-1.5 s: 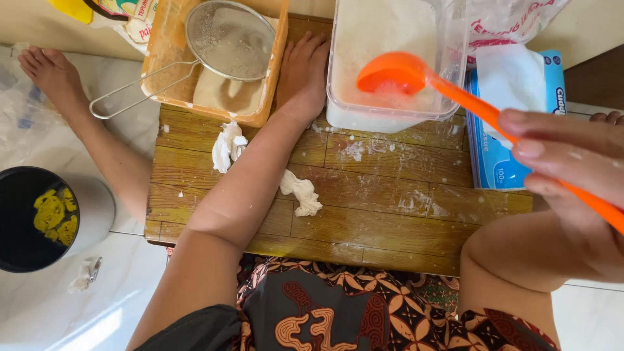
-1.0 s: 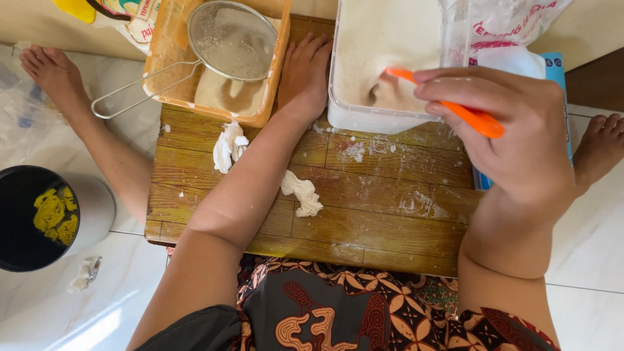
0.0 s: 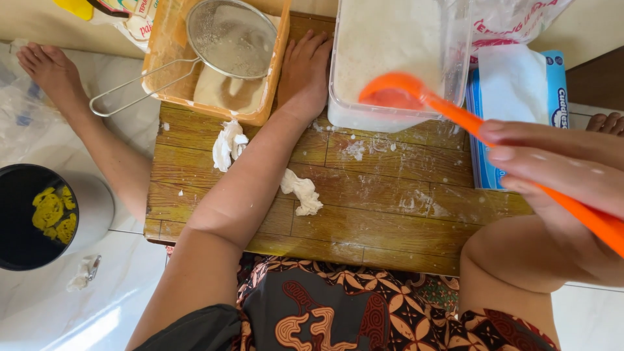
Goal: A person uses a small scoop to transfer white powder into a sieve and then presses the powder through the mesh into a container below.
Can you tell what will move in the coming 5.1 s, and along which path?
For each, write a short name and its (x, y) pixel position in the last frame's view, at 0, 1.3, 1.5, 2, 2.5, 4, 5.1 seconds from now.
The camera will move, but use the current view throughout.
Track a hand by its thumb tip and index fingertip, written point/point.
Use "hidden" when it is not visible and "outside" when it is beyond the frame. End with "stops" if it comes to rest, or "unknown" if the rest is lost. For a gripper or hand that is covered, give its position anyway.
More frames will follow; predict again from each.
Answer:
orange plastic ladle: (473, 125) (488, 102) (464, 131) (414, 83) (446, 44) (435, 42) (421, 59)
right hand: (506, 182)/(501, 157) (567, 181)/(553, 161) (488, 180)/(486, 152) (410, 90)/(407, 75) (443, 70)/(448, 48) (434, 66)/(435, 47) (419, 73)/(417, 56)

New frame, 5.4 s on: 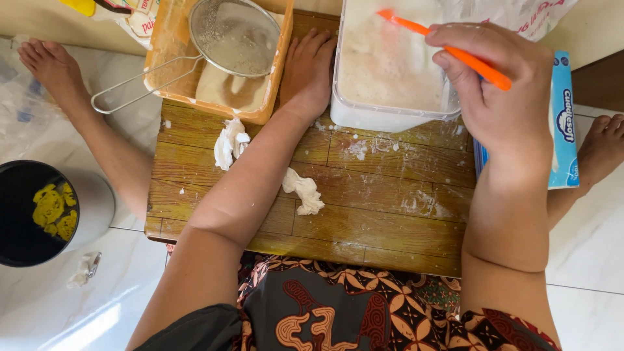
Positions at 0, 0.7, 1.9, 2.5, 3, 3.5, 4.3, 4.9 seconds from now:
orange plastic ladle: (434, 39) (476, 104) (436, 45) (479, 116) (436, 78) (420, 61) (467, 108) (412, 58)
right hand: (433, 57)/(434, 39) (534, 152)/(515, 123) (435, 68)/(433, 45) (495, 139)/(481, 106) (450, 102)/(453, 92) (409, 111)/(414, 74) (574, 186)/(528, 160) (399, 115)/(413, 100)

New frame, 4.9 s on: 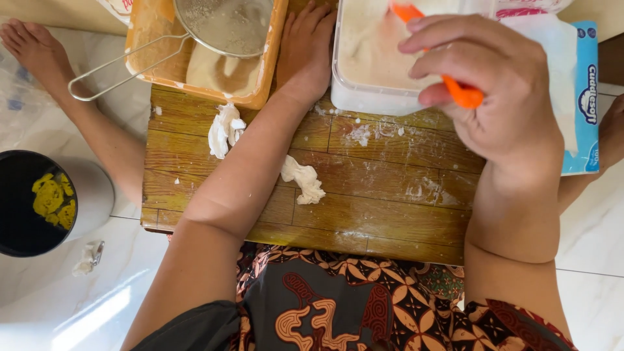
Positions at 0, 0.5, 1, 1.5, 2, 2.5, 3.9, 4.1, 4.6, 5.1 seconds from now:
orange plastic ladle: (419, 29) (471, 69) (491, 86) (427, 76) (609, 69) (480, 101) (491, 66) (484, 98) (428, 74) (472, 53)
right hand: (405, 93)/(420, 77) (494, 106)/(478, 94) (571, 154)/(577, 141) (413, 125)/(405, 106) (569, 75)/(554, 63) (571, 182)/(571, 189) (582, 143)/(567, 117) (566, 166)/(566, 162) (407, 109)/(406, 93) (459, 71)/(452, 62)

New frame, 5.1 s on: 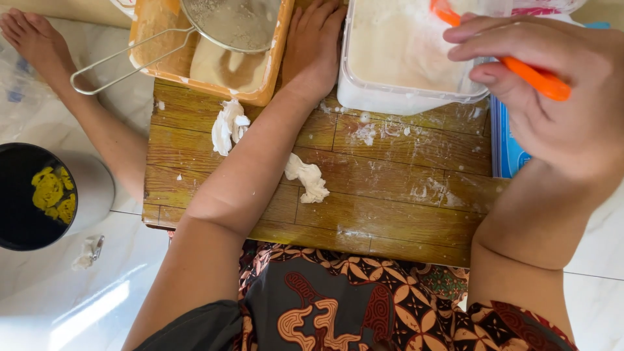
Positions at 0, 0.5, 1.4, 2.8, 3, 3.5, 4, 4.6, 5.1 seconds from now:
orange plastic ladle: (483, 47) (494, 66) (498, 38) (546, 5) (527, 36) (504, 18) (517, 9) (508, 25) hidden
metal mesh sieve with wire handle: (211, 20) (211, 20) (211, 20) (211, 20) (211, 20) (211, 20) (211, 20) (261, 37) (265, 19)
orange rectangular plastic container: (211, 40) (211, 40) (211, 40) (211, 40) (211, 40) (222, 48) (256, 59) (273, 68) (273, 68)
left hand: (342, 31)/(344, 6) (342, 33)/(343, 8) (337, 23)/(343, 4) (338, 19)/outside (339, 24)/outside (251, 100)/(253, 74) (288, 84)/(271, 44) (192, 41)/(175, 32) (163, 37)/(165, 29)
right hand: (469, 65)/(462, 56) (535, 66)/(507, 61) (498, 52)/(493, 30) outside (586, 16)/(550, 21) outside/(589, 19) outside/(599, 11) outside/(591, 19) unknown

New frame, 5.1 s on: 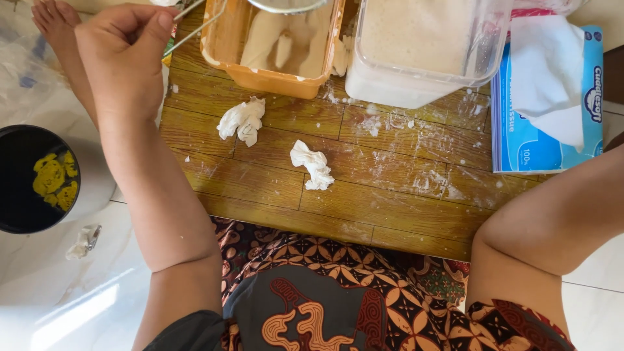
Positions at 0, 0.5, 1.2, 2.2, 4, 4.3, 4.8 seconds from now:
orange plastic ladle: hidden hidden (377, 33) (406, 28) hidden (477, 4) (402, 9)
metal mesh sieve with wire handle: (268, 4) (279, 15) (285, 12) (284, 11) stops
left hand: (168, 16)/(170, 8) (179, 10)/(179, 7) (189, 16)/(190, 6) (192, 15)/(195, 7) (189, 23)/(191, 20) stops

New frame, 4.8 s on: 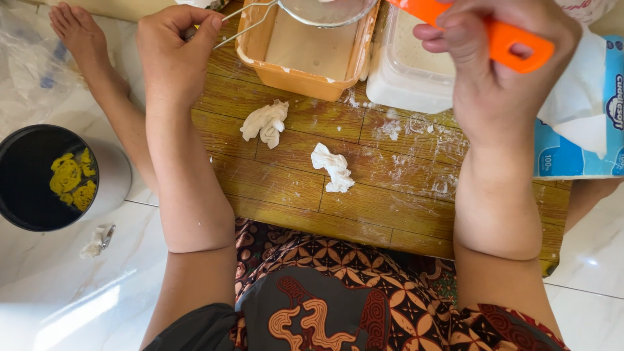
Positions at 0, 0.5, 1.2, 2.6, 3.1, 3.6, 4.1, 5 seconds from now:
orange plastic ladle: (439, 14) (433, 21) (413, 20) (511, 45) (509, 62) (578, 7) (433, 16) (402, 23)
right hand: (443, 15)/(448, 17) (396, 52)/(429, 40) (381, 73)/(412, 61) (598, 51)/(576, 46) (615, 87)/(584, 64) outside (404, 53)/(435, 49) (384, 80)/(411, 77)

